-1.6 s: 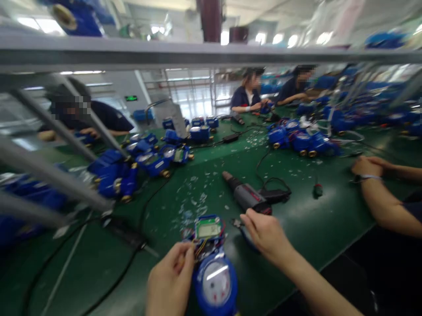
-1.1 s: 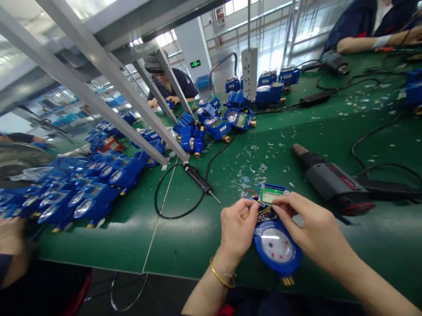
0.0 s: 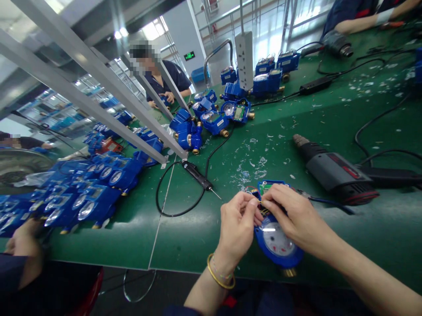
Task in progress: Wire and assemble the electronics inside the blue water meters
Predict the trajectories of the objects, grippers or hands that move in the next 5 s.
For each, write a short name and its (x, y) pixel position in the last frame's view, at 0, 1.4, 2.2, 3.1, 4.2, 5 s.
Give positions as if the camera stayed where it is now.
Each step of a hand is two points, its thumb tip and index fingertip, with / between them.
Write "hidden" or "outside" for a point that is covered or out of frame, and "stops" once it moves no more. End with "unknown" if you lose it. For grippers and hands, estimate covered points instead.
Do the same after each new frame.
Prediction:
left hand: (257, 199)/(260, 208) (259, 205)/(260, 204) (248, 205)/(252, 207) (264, 205)/(264, 205) (261, 206)/(263, 206) (265, 207)/(259, 207)

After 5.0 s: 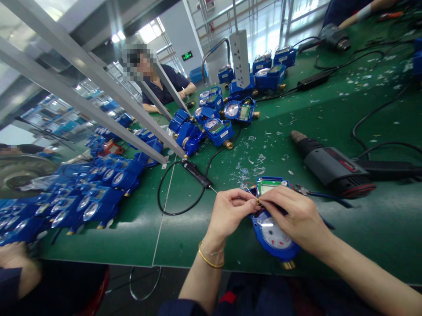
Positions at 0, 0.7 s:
left hand: (262, 202)/(256, 202) (251, 198)/(248, 204)

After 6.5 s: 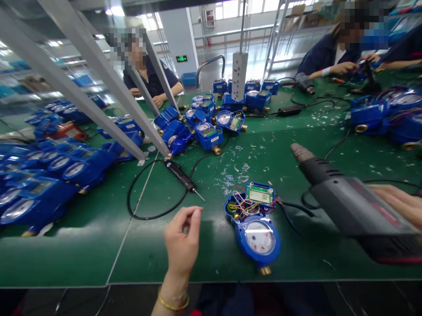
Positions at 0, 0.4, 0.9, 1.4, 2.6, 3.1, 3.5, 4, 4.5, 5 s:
grey and red heat gun: (356, 206) (297, 179) (303, 177) stops
left hand: (198, 213)/(201, 213) (247, 204)/(248, 201) (251, 203)/(247, 205) (221, 189)/(222, 200) (241, 204)/(242, 205) (246, 206)/(245, 208) (250, 205)/(245, 209) (243, 202)/(249, 210) (250, 207)/(249, 207) (244, 195)/(246, 207)
right hand: (355, 196)/(339, 191) (312, 180)/(310, 175) (249, 203)/(247, 207) (254, 204)/(253, 208) stops

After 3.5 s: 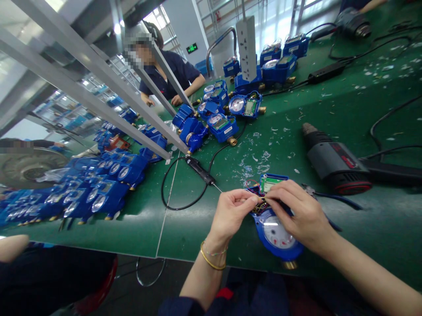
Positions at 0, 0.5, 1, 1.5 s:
left hand: (263, 199)/(260, 202) (256, 196)/(263, 204) (264, 201)/(264, 201) (256, 189)/(261, 200)

